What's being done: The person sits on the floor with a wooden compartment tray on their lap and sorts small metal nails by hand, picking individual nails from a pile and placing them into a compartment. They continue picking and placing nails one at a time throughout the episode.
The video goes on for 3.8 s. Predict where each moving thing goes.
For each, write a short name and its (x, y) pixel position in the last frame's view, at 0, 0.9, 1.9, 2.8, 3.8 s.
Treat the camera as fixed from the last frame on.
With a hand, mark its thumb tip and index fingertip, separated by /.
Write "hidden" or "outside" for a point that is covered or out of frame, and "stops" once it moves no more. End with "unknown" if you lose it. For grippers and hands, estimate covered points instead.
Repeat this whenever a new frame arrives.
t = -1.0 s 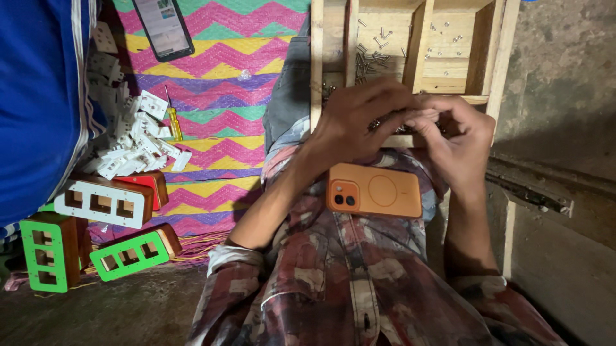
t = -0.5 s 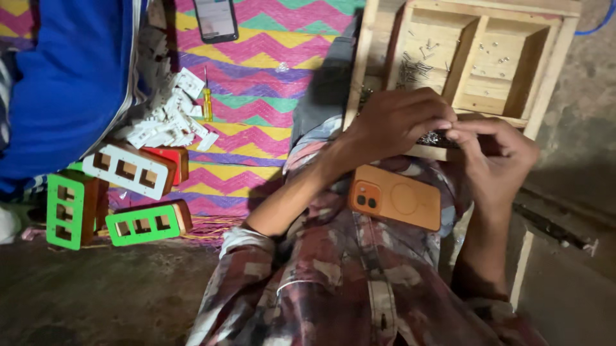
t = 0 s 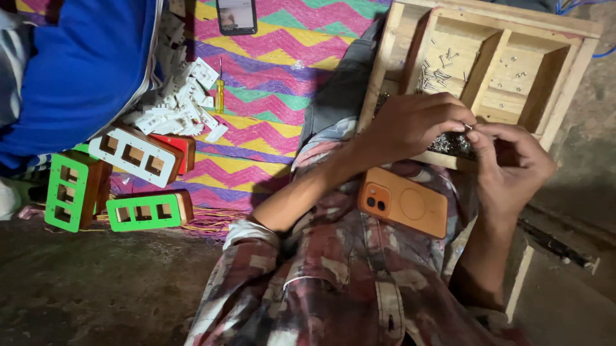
small metal nail: (470, 127) (463, 112) (459, 115) stops
left hand: (462, 130)/(468, 121) (453, 116)/(454, 107) (451, 114)/(452, 108) (456, 114)/(456, 104) (453, 122)/(457, 114)
right hand: (475, 131)/(481, 129) outside (479, 113)/(481, 98) (465, 118)/(474, 111) (468, 120)/(475, 110)

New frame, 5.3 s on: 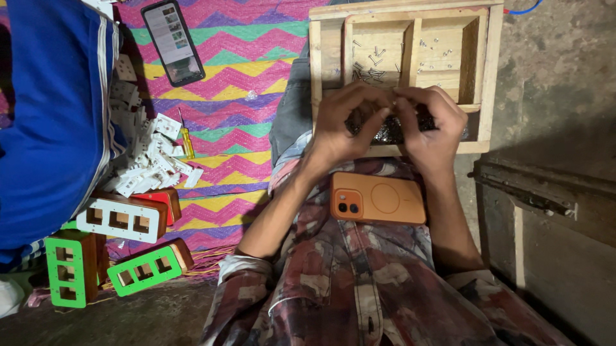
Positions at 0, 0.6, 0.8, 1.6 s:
right hand: (403, 101)/(403, 91) (407, 102)/(405, 92) (401, 110)/(403, 97) (444, 92)/(449, 82)

